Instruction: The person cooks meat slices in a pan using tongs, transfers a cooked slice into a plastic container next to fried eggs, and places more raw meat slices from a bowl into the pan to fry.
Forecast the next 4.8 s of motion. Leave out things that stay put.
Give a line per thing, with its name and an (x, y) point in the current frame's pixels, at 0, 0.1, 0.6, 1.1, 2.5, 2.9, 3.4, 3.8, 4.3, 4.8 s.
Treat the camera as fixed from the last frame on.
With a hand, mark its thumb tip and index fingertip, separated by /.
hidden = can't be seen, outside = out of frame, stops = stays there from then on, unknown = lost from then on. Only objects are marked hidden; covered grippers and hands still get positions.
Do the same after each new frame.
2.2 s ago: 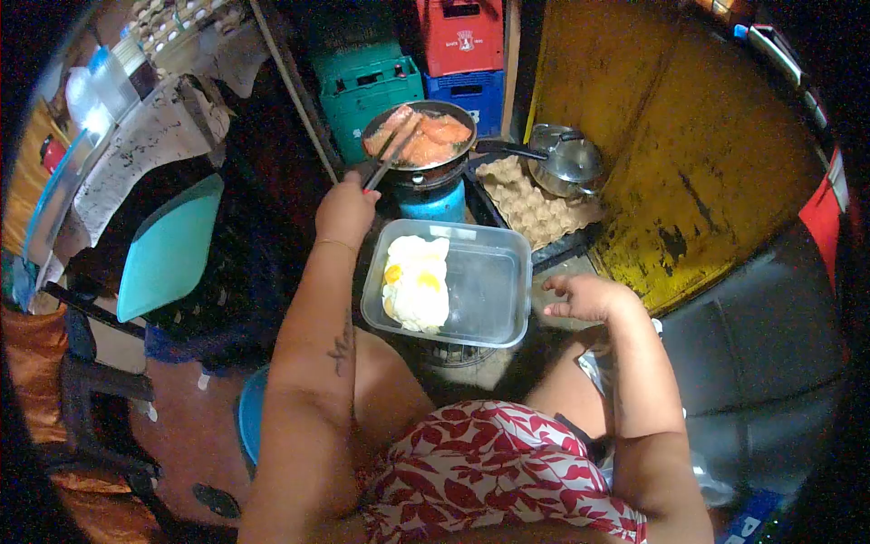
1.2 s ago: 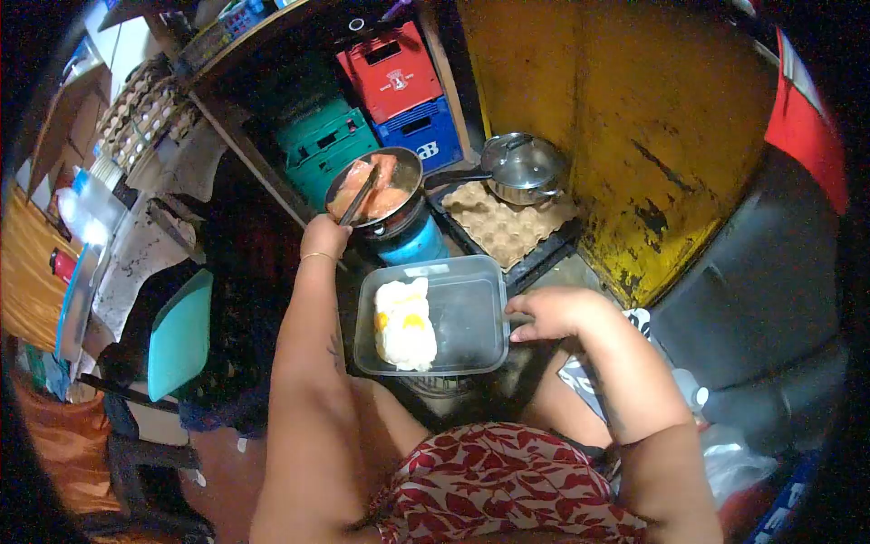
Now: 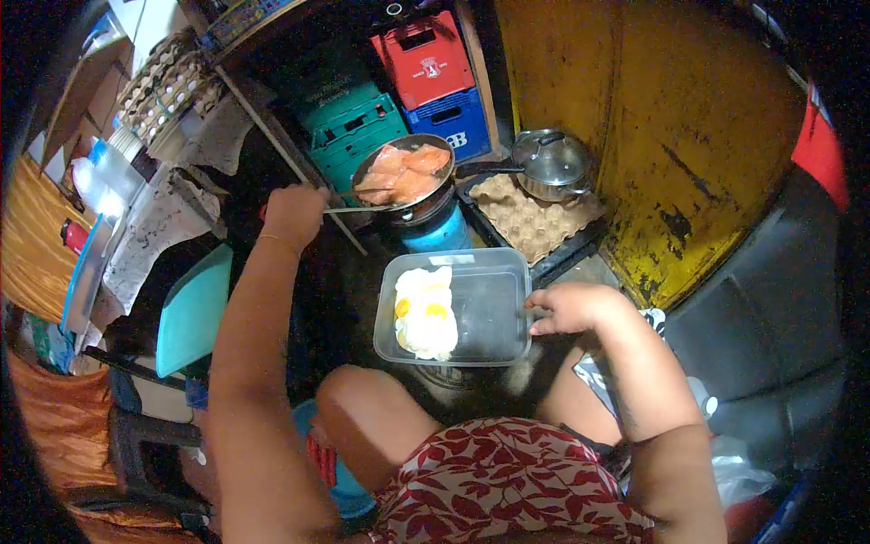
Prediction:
metal tongs with red handle: (348, 203) (353, 203) (365, 208) (362, 198) (370, 212) (345, 206) (357, 206) (339, 193) (332, 204) (340, 200)
left hand: (314, 210)/(316, 203) (320, 213)/(321, 208) (342, 232)/(331, 220) (332, 220)/(325, 213) (345, 231)/(337, 224) (312, 220)/(313, 216) (331, 220)/(332, 224) (311, 218)/(307, 216) (312, 228)/(301, 220) (317, 220)/(313, 215)

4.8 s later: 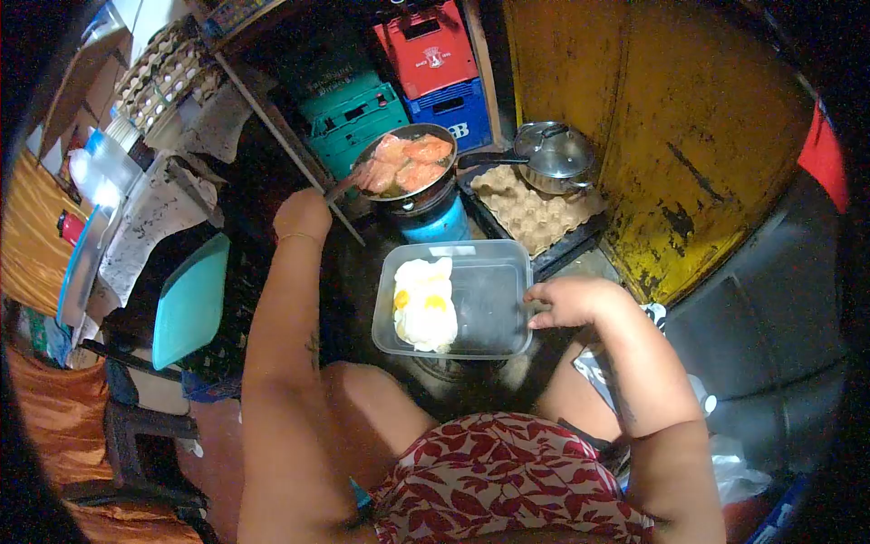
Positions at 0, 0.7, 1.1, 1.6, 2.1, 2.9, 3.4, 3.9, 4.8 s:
metal tongs with red handle: (340, 189) (376, 179) (375, 168) (354, 150) (363, 170) (357, 195) (377, 196) (379, 182) (386, 162)
pink meat slice: (391, 148) (391, 148) (393, 147) (399, 132) (393, 150) (387, 155) stops
left hand: (317, 209)/(312, 204) (348, 184)/(347, 190) (351, 177)/(350, 182) (323, 167)/(319, 166) (338, 189)/(331, 189) (321, 211)/(322, 211) (341, 211)/(343, 210) (346, 198)/(349, 199) (365, 180)/(356, 179)

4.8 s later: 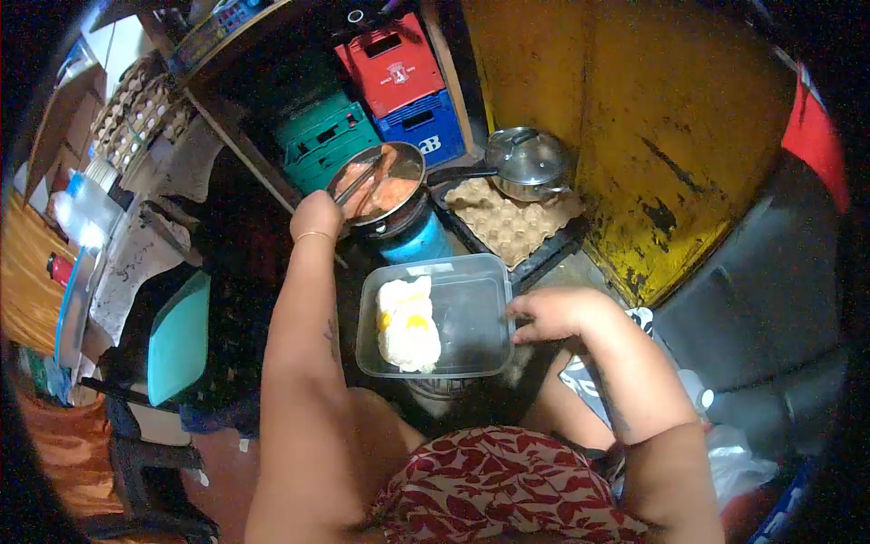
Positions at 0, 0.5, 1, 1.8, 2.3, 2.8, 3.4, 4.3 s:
metal tongs with red handle: (353, 188) (345, 179) (372, 196) (357, 198) (334, 225) (366, 215) (370, 200) (323, 216)
left hand: (333, 208)/(325, 207) (322, 207)/(314, 204) (340, 216)/(341, 215) (340, 226)/(334, 225) (328, 266)/(314, 264) (341, 239)/(347, 241) (343, 213)/(344, 217) (290, 243)/(290, 240)

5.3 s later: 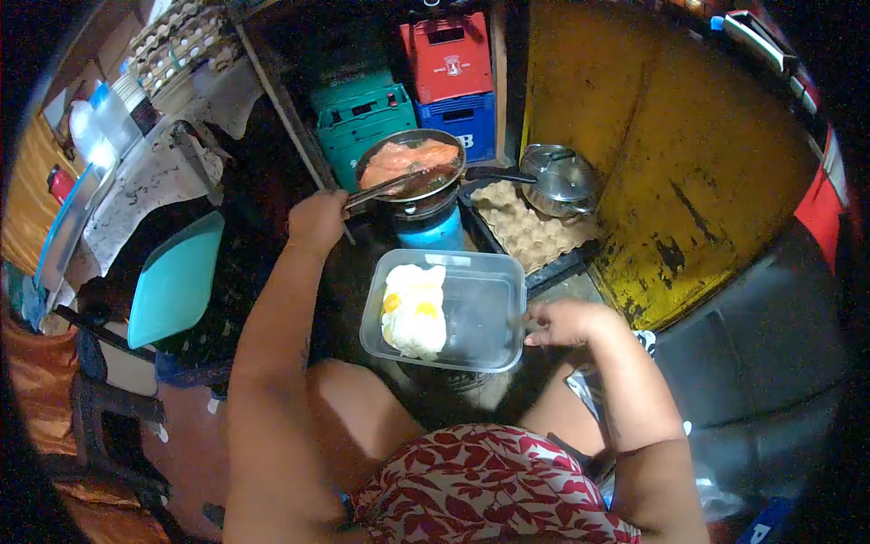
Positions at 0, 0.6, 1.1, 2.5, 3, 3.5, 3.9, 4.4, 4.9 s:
metal tongs with red handle: (377, 192) (377, 188) (385, 199) (368, 184) (359, 195) (352, 183) (347, 191) (367, 194) (369, 184)
left hand: (342, 210)/(340, 205) (346, 209)/(342, 200) (353, 221)/(349, 209) (332, 179)/(329, 182) (324, 215)/(324, 209) (329, 211)/(316, 208) (318, 214)/(311, 209) (335, 206)/(332, 207) (338, 190)/(335, 193)

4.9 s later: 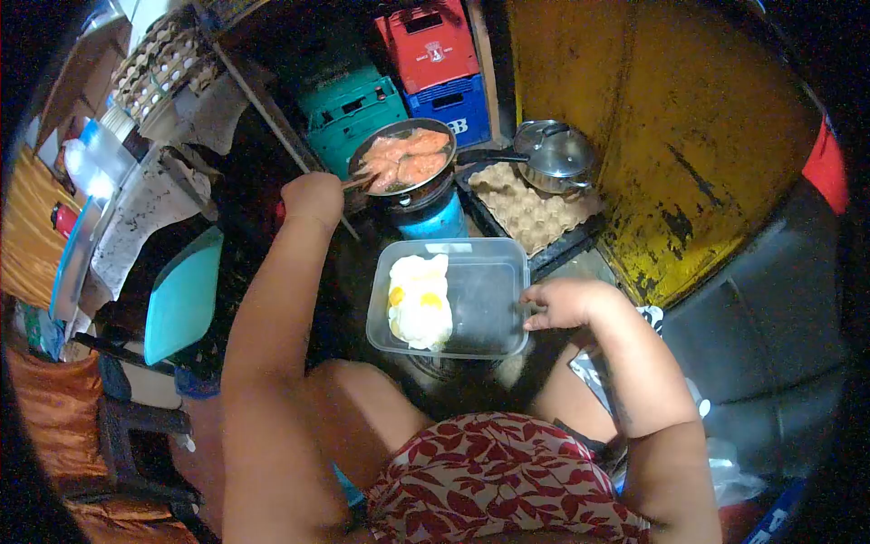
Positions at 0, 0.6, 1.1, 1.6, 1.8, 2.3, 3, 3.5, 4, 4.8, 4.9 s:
metal tongs with red handle: (355, 182) (349, 178) (376, 167) (369, 171) (375, 168) (371, 166) (352, 166) (355, 168) (359, 175) (347, 189) (354, 185)
left hand: (324, 191)/(323, 194) (323, 184)/(323, 187) (355, 180)/(353, 182) (342, 182)/(342, 185) (349, 183)/(347, 187) (348, 182)/(348, 186) (331, 187)/(329, 185) (331, 189)/(330, 192) (334, 195)/(334, 199) (315, 209)/(316, 210) (320, 215)/(317, 210)

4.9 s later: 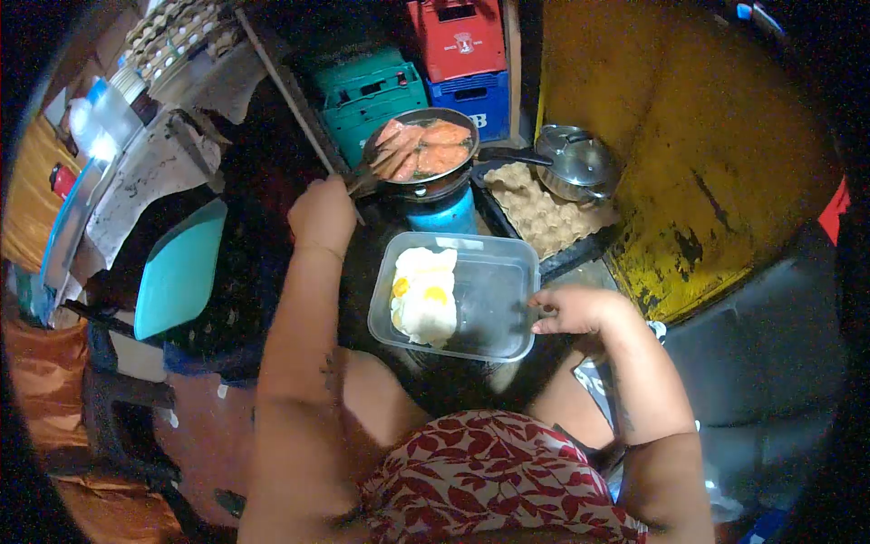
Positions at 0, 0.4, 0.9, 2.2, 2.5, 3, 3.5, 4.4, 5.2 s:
metal tongs with red handle: (375, 170) (362, 167) (350, 168) (374, 191) (374, 178) (391, 166) (398, 178) (381, 134) (407, 156)
pink meat slice: (442, 159) (442, 159) (442, 159) (442, 159) (442, 159) (442, 159) (440, 152) (415, 112) (428, 143)
left hand: (337, 198)/(333, 192) (351, 210)/(338, 211) (347, 205)/(335, 213) (358, 221)/(346, 208) (345, 202)/(340, 193) (355, 170)/(356, 172) (365, 198)/(365, 197) (354, 156)/(348, 153) (377, 176)/(373, 175)
right hand: (533, 333)/(530, 306) (537, 337)/(539, 309) (536, 319)/(537, 293) (715, 314)/(717, 308) (594, 246)/(599, 234) (549, 292)/(556, 277) (541, 319)/(549, 293) (536, 341)/(539, 312) (539, 340)/(538, 312)

